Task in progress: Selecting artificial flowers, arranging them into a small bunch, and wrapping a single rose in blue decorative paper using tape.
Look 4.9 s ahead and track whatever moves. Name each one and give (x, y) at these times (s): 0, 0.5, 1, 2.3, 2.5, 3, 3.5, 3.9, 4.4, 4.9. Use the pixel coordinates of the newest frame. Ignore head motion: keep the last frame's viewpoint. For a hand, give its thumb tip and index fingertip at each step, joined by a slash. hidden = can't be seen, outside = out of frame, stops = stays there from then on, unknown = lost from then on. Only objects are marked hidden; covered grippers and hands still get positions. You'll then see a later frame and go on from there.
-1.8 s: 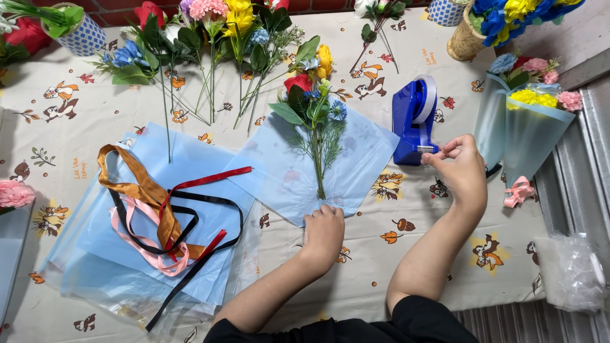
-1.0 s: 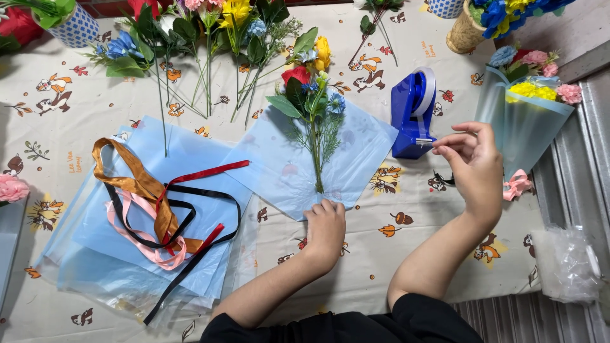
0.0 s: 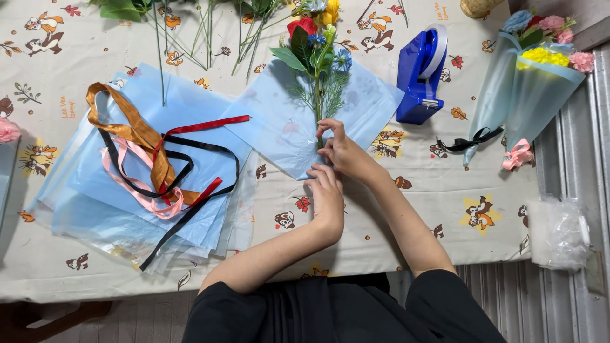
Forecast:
light blue wrapping sheet: (315, 116) (315, 116) (315, 117) (315, 117) (315, 115) (316, 116) (312, 112) (313, 111) (311, 107) (306, 95)
small bunch of artificial flowers: (315, 52) (316, 52) (316, 54) (316, 53) (316, 53) (316, 53) (316, 52) (315, 52) (315, 49) (313, 35)
left hand: (340, 200)/(327, 177) (340, 204)/(325, 179) (334, 192)/(321, 173) (325, 179)/(334, 164) (308, 181)/(320, 164) (313, 176)/(322, 162) (313, 168)/(317, 151) (323, 157)/(313, 140) (325, 151)/(315, 135) (331, 133)/(323, 118)
right hand: (321, 148)/(320, 126) (318, 151)/(320, 124) (317, 153)/(321, 127) (329, 155)/(336, 131) (335, 163)/(338, 145) (334, 170)/(339, 168) (321, 159)/(327, 155) (328, 159)/(345, 140) (332, 152)/(347, 148) (339, 143)/(346, 144)

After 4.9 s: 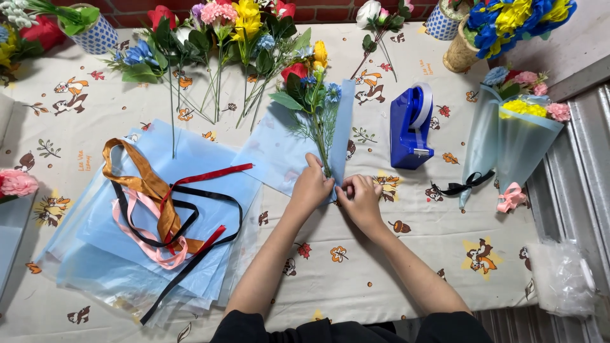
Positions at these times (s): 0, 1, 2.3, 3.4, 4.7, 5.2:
small bunch of artificial flowers: (311, 93) (309, 91) (299, 81) (299, 79) stops
left hand: (330, 180)/(321, 167) (331, 179)/(319, 165) (326, 185)/(318, 168) (335, 171)/(319, 170) (316, 152)/(316, 143) (315, 152)/(315, 145)

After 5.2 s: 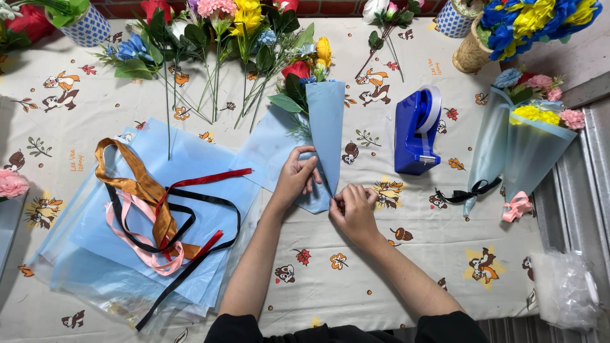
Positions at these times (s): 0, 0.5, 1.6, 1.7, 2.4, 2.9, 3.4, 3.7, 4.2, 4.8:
light blue wrapping sheet: (309, 139) (309, 139) (311, 132) (311, 133) (309, 132) (312, 132) (308, 135) (321, 127) (329, 122) (325, 123)
small bunch of artificial flowers: (301, 86) (301, 86) (301, 86) (301, 86) (301, 86) (301, 86) (301, 86) (301, 86) (301, 86) (312, 68)
left hand: (315, 157)/(316, 149) (311, 156)/(307, 146) (336, 196)/(334, 194) (337, 193)/(336, 192) (332, 186)/(329, 184) (335, 187)/(327, 184) (252, 162)/(253, 145) (290, 111)/(281, 92) (336, 81)/(329, 66) (331, 190)/(333, 189)
right hand: (332, 201)/(339, 201) (333, 201)/(339, 202) (346, 191)/(348, 192) (347, 195)/(348, 192) (339, 193)/(348, 193) (338, 194)/(341, 191) (336, 194)/(339, 190) (331, 195)/(341, 189) (343, 188)/(355, 188) (344, 188)/(354, 190)

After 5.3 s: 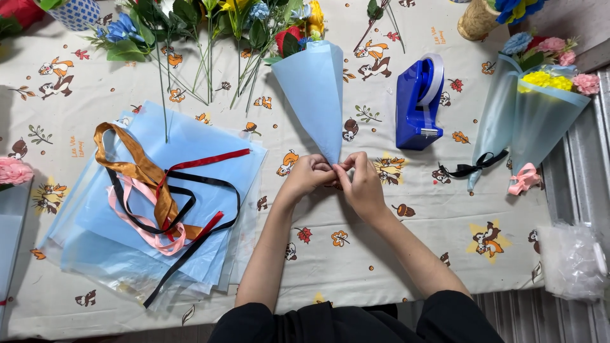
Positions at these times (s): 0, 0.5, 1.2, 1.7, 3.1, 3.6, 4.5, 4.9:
light blue wrapping sheet: (316, 97) (309, 96) (312, 106) (321, 116) (326, 121) (327, 118) (312, 100) (309, 94)
small bunch of artificial flowers: (299, 36) (293, 35) (294, 42) (302, 51) (316, 24) (316, 20) (294, 29) (289, 21)
left hand: (341, 176)/(335, 168) (336, 174)/(331, 166) (336, 182)/(330, 181) (268, 91)/(276, 78) (340, 75)/(332, 58) (339, 44)/(324, 37) (275, 114)/(273, 109) (280, 116)/(278, 109)
right hand: (335, 166)/(349, 167) (329, 162)/(349, 151) (334, 168)/(347, 151) (343, 177)/(357, 162) (344, 179)/(358, 162) (344, 176)/(355, 160) (331, 162)/(342, 145) (328, 153)/(343, 138)

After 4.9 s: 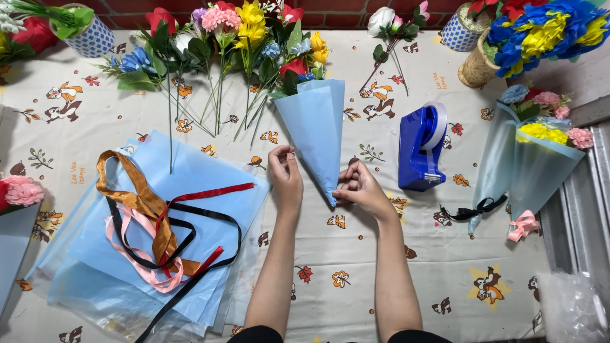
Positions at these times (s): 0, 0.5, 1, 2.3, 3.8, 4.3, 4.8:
small bunch of artificial flowers: (303, 70) (304, 70) (304, 71) (310, 91) (308, 87) (306, 80) (305, 80)
left hand: (288, 155)/(287, 148) (289, 155)/(288, 148) (290, 155)/(289, 148) (289, 161)/(283, 153) (343, 177)/(333, 178) (340, 178)/(328, 172) (339, 176)/(328, 171)
right hand: (333, 193)/(348, 177) (333, 193)/(344, 179) (332, 193)/(336, 182) (340, 188)/(349, 180) (343, 194)/(345, 189) stops

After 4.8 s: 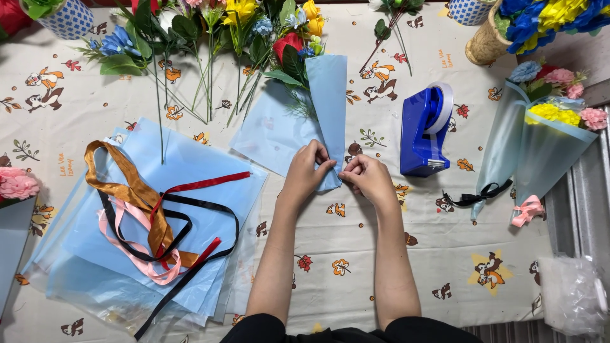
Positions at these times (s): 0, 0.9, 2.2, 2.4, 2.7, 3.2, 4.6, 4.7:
left hand: (335, 163)/(325, 158) (324, 194)/(321, 172) (327, 177)/(324, 173) (327, 177)/(323, 173) (302, 159)/(296, 146) (267, 154)/(274, 155) (305, 153)/(265, 130) (314, 158)/(275, 131)
right hand: (341, 177)/(345, 173) (342, 177)/(348, 175) (340, 178)/(339, 176) (333, 184)/(338, 178) (331, 182)/(338, 180) (333, 181)/(331, 182) (323, 186)/(332, 179) (323, 186)/(333, 180)

